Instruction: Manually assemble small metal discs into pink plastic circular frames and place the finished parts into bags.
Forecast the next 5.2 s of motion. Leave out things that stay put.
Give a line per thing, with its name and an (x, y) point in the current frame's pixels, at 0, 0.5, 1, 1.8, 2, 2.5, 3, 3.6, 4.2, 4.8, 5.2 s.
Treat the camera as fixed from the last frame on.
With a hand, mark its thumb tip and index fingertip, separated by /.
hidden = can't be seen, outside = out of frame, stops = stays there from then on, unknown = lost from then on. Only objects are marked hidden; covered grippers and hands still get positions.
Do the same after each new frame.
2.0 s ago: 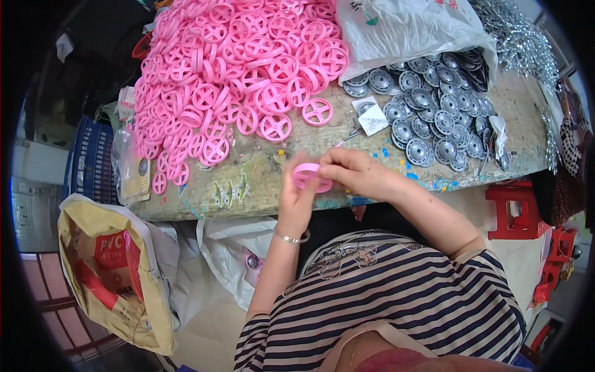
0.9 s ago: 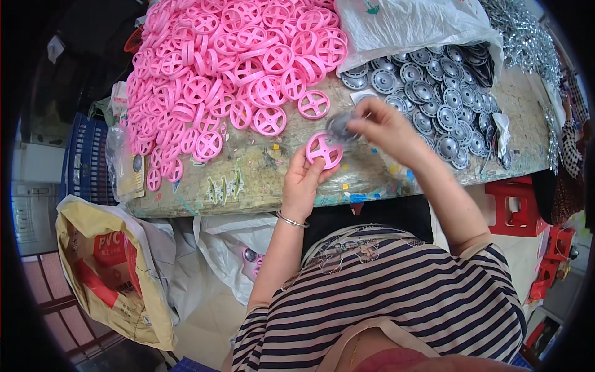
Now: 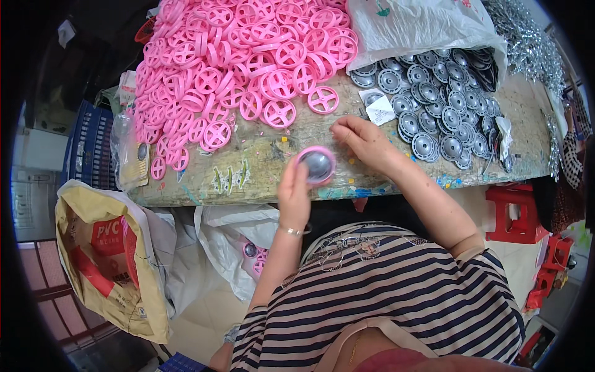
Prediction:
pink plastic wheel frame: (323, 100) (326, 102) (343, 147) (331, 143) (334, 142) (337, 148) (247, 231) hidden hidden hidden hidden
silver metal disc: hidden hidden (391, 79) (378, 87) (336, 144) (337, 150) (248, 231) hidden hidden hidden hidden
pink plastic wheel frame: hidden (300, 95) (300, 95) (300, 95) (300, 95) (300, 95) (298, 96) (318, 148) (329, 146) stops
silver metal disc: hidden hidden hidden hidden hidden hidden hidden hidden hidden (392, 71) (327, 141)
left hand: (298, 167)/(302, 154) (236, 237)/(228, 233) (336, 151)/(338, 143) (327, 149)/(327, 135) (331, 151)/(329, 133) (332, 154)/(331, 135) (236, 230)/(237, 222) (305, 166)/(289, 143) (316, 145)/(322, 132) (313, 143)/(321, 131) (309, 143)/(323, 134)
right hand: (333, 134)/(333, 130) (334, 110)/(337, 109) (385, 87)/(391, 70) (380, 94)/(375, 84) (348, 140)/(340, 121) (339, 146)/(336, 140) (298, 116)/(303, 87) (317, 160)/(313, 121) (400, 76)/(406, 59) (398, 74)/(396, 64) (347, 163)/(330, 142)

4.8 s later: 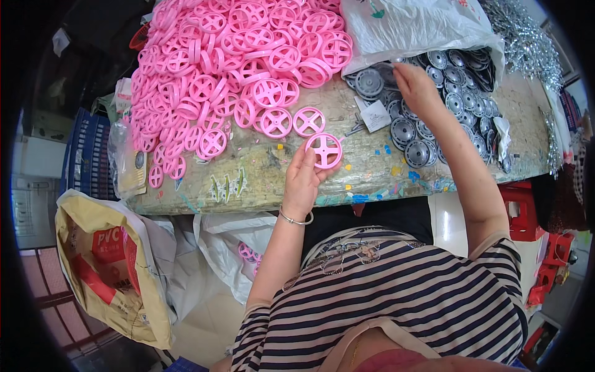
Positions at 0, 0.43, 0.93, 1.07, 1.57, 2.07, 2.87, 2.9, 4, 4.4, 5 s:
pink plastic wheel frame: (324, 151) (322, 153) (330, 153) (331, 153) (251, 226) hidden hidden hidden hidden hidden hidden
silver metal disc: (387, 74) (322, 149) (330, 154) (331, 155) (252, 226) hidden hidden hidden hidden hidden hidden
pink plastic wheel frame: (309, 122) (309, 122) (309, 122) (309, 122) (304, 124) (302, 155) (312, 154) (312, 153) (240, 251) hidden hidden
silver metal disc: hidden (368, 91) (368, 91) (368, 91) (368, 91) (368, 91) (356, 98) (349, 109) (241, 252) hidden hidden
pink plastic wheel frame: (276, 122) (276, 122) (276, 122) (276, 122) (276, 122) (276, 122) (276, 122) (276, 122) (276, 124) (294, 155) (311, 154)
left hand: (308, 151)/(317, 138) (305, 151)/(318, 141) (323, 156)/(326, 138) (323, 156)/(327, 139) (241, 223)/(244, 213) (276, 188)/(270, 172) (310, 153)/(312, 143) (310, 154)/(312, 143) (232, 251)/(229, 243) (268, 196)/(253, 179) (306, 158)/(308, 146)
right hand: (393, 77)/(391, 68) (343, 169)/(326, 149) (333, 154)/(327, 139) (333, 154)/(329, 145) (313, 140)/(312, 124) (315, 165)/(319, 154) (358, 102)/(358, 90) (351, 111)/(349, 100) (287, 137)/(287, 121) (299, 155)/(309, 160) (355, 124)/(354, 105)

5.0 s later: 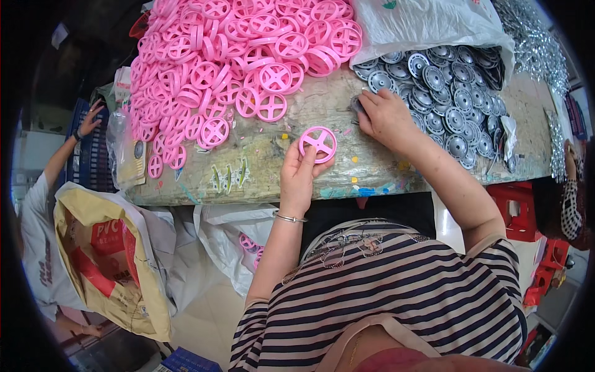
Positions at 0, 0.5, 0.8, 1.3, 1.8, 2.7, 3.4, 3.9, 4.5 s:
pink plastic wheel frame: (318, 144) (321, 144) (323, 149) (311, 146) (297, 158) hidden hidden hidden hidden
silver metal disc: (358, 105) (323, 143) (323, 149) (312, 146) (298, 158) hidden hidden hidden hidden
white paper slip: (382, 110) (382, 110) (382, 110) (339, 152) (400, 163) (405, 162) stops
pile of pink wheel frames: (238, 56) (238, 56) (238, 56) (238, 56) (238, 56) (238, 56) (236, 60) (241, 52) (248, 46)
left hand: (311, 148)/(314, 136) (319, 153)/(315, 132) (318, 154)/(317, 135) (302, 149)/(307, 134) (289, 164)/(288, 149) (222, 167)/(193, 161) (259, 105)/(232, 90) (281, 115)/(257, 100) (334, 137)/(326, 115)
right hand: (362, 115)/(362, 95) (332, 142)/(323, 122) (328, 148)/(324, 133) (348, 160)/(343, 144) (414, 152)/(410, 147) (323, 33)/(341, 8) (320, 56)/(332, 32) (348, 59)/(345, 49) (342, 150)/(334, 121)

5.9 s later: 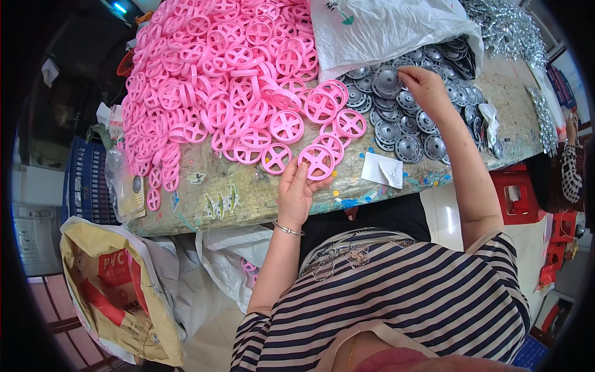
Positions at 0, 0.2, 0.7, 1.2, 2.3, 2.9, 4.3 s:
pink plastic wheel frame: (316, 162) (315, 163) (318, 164) (317, 165) (314, 189) hidden hidden
silver metal disc: (387, 83) (365, 90) (319, 164) (317, 166) (312, 194) hidden hidden
pink plastic wheel frame: (351, 123) (351, 123) (351, 123) (351, 123) (351, 123) (347, 118) (320, 174)
left hand: (303, 165)/(311, 153) (301, 164)/(310, 153) (311, 167)/(315, 151) (304, 165)/(312, 151) (316, 189)/(313, 173) (248, 263)/(244, 258) (329, 183)/(308, 153)
right hand: (402, 76)/(400, 71) (381, 89)/(378, 83) (323, 158)/(323, 144) (317, 167)/(318, 153) (318, 191)/(311, 186) (354, 127)/(351, 109) (347, 143)/(343, 140)

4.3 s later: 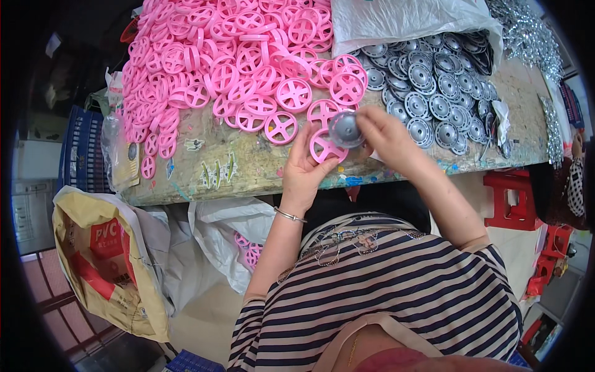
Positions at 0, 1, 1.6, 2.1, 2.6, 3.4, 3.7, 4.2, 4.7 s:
pink plastic wheel frame: (327, 147) (302, 180) hidden hidden hidden hidden hidden hidden hidden
silver metal disc: (347, 129) (303, 181) hidden hidden hidden hidden hidden hidden hidden
pink plastic wheel frame: (347, 88) (347, 88) (352, 88) (331, 147) (331, 144) (277, 204) (244, 248) hidden hidden
silver metal disc: hidden hidden hidden (420, 75) (337, 141) (277, 205) (245, 249) hidden hidden
pink plastic wheel frame: (346, 110) (346, 110) (346, 110) (346, 110) (346, 110) (346, 110) (350, 97) (324, 146) (319, 142)
left hand: (335, 158)/(315, 124) (286, 177)/(289, 166) (252, 209)/(248, 195) (316, 144)/(322, 133) (323, 150)/(323, 131) (261, 200)/(264, 188) (228, 243)/(223, 239) (318, 153)/(322, 139) (308, 144)/(315, 132)
right hand: (359, 118)/(355, 114) (344, 135)/(345, 117) (347, 109)/(354, 68) (411, 82)/(425, 62) (346, 138)/(338, 115) (354, 128)/(355, 120) (358, 110)/(362, 102) (342, 162)/(339, 149) (406, 62)/(415, 47)

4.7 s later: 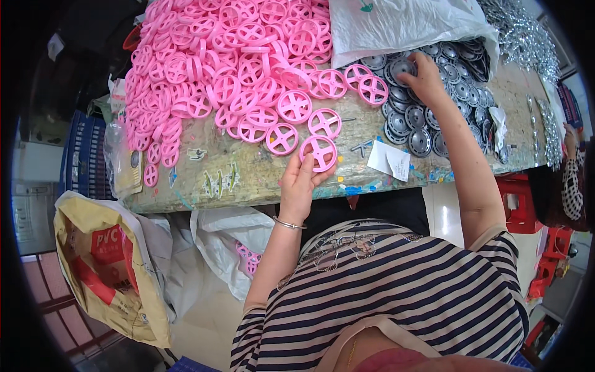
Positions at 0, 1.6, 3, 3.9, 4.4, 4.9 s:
pink plastic wheel frame: (318, 153) (286, 182) hidden hidden hidden hidden
silver metal disc: (403, 72) (287, 183) hidden hidden hidden hidden
pink plastic wheel frame: (324, 124) (324, 124) (319, 158) (286, 193) hidden hidden
silver metal disc: hidden hidden (380, 78) (287, 194) hidden hidden
pink plastic wheel frame: (373, 90) (373, 90) (373, 90) (373, 90) (367, 98) (325, 161)
left hand: (307, 156)/(314, 143) (274, 185)/(274, 168) (312, 162)/(314, 145) (270, 196)/(270, 181) (232, 229)/(225, 220) (314, 158)/(315, 145)
right hand: (402, 72)/(411, 57) (333, 142)/(331, 131) (378, 82)/(374, 74) (348, 132)/(351, 108) (372, 88)/(374, 79) (381, 99)/(384, 85)

